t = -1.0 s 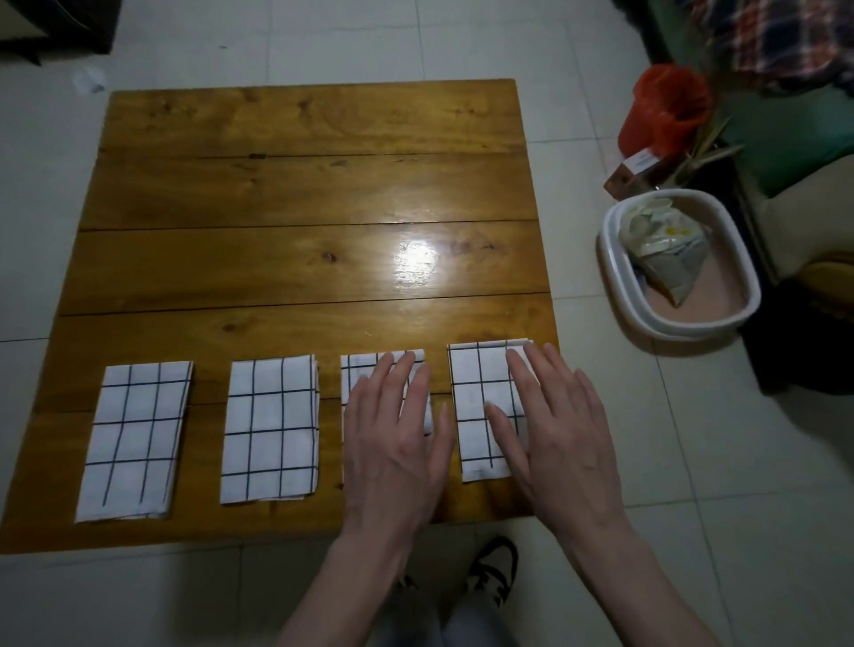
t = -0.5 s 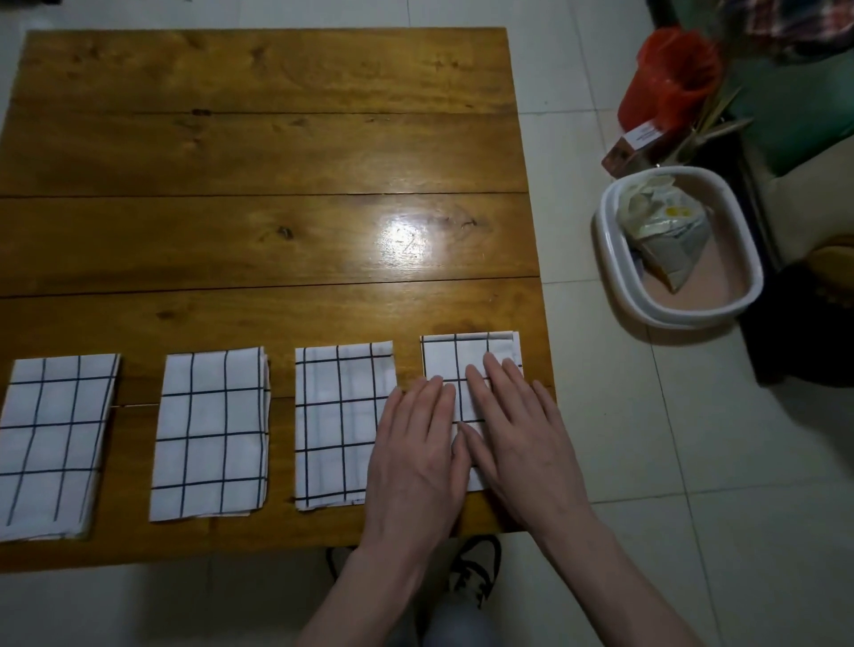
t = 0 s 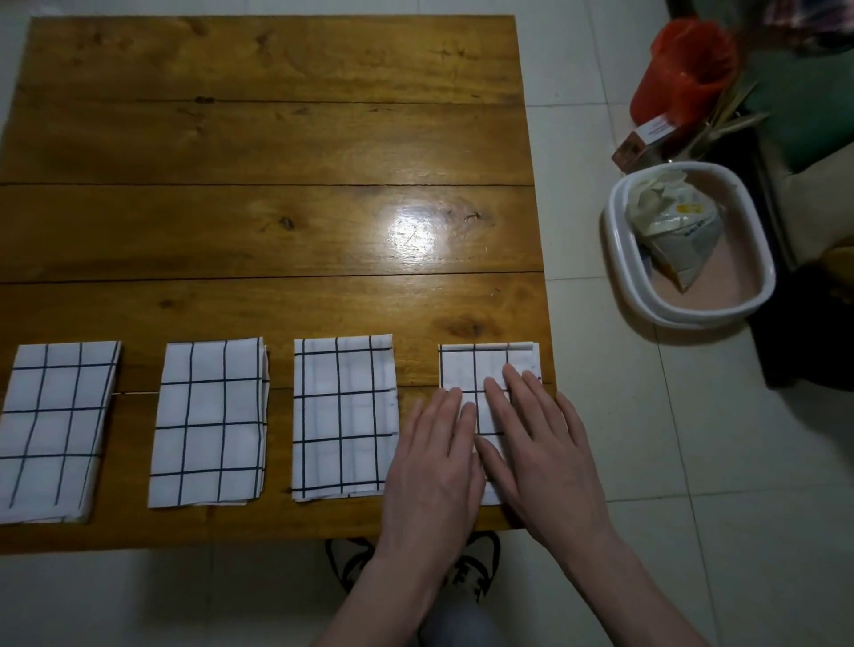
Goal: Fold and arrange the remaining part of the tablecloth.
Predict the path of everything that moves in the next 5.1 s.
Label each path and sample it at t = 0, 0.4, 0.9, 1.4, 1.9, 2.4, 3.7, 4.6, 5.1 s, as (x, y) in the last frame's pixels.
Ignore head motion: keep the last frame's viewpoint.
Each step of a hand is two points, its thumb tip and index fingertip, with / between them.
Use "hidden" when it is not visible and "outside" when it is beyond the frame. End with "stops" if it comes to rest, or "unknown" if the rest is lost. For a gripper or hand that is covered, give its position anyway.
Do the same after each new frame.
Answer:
folded white grid-pattern cloth: (344, 416) (344, 416) (343, 416) (349, 416) (367, 433) (371, 422) (380, 424) stops
folded white grid-pattern cloth: (209, 422) (209, 422) (209, 422) (209, 422) (209, 422) (209, 422) (207, 424) (238, 426) (253, 426)
left hand: (472, 454)/(465, 406) (475, 445)/(468, 401) (402, 436)/(395, 390) (332, 444)/(319, 392) (351, 464)/(337, 409) (359, 450)/(343, 400) (253, 433)/(239, 392) (225, 448)/(217, 403) (241, 446)/(231, 400)
right hand: (487, 436)/(498, 381) (489, 432)/(502, 375) (473, 432)/(491, 370) (347, 439)/(360, 381) (369, 458)/(382, 398) (374, 441)/(388, 384) (290, 470)/(296, 404) (247, 452)/(267, 396) (266, 450)/(280, 393)

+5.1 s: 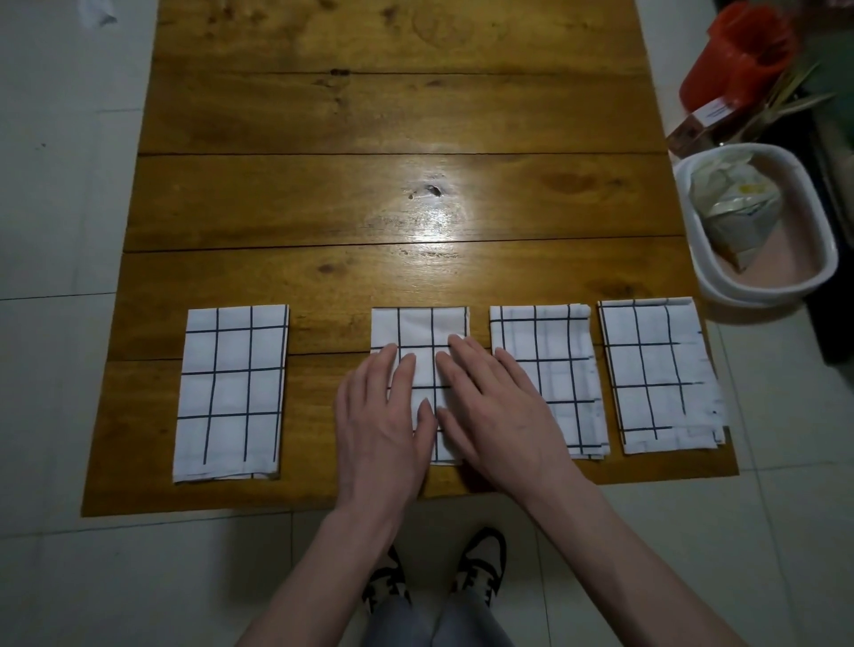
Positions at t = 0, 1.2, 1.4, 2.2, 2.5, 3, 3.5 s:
folded white grid-pattern cloth: (232, 391) (232, 391) (232, 391) (237, 397) (254, 398) (276, 393) (277, 393)
left hand: (417, 403)/(402, 360) (416, 399)/(398, 357) (416, 399)/(397, 354) (234, 426)/(209, 388) (249, 431)/(223, 388) (268, 427)/(247, 382) (268, 427)/(247, 385)
right hand: (445, 406)/(448, 353) (439, 409)/(443, 355) (437, 409)/(441, 352) (244, 421)/(253, 368) (270, 429)/(273, 375) (299, 425)/(299, 369) (298, 424)/(297, 367)

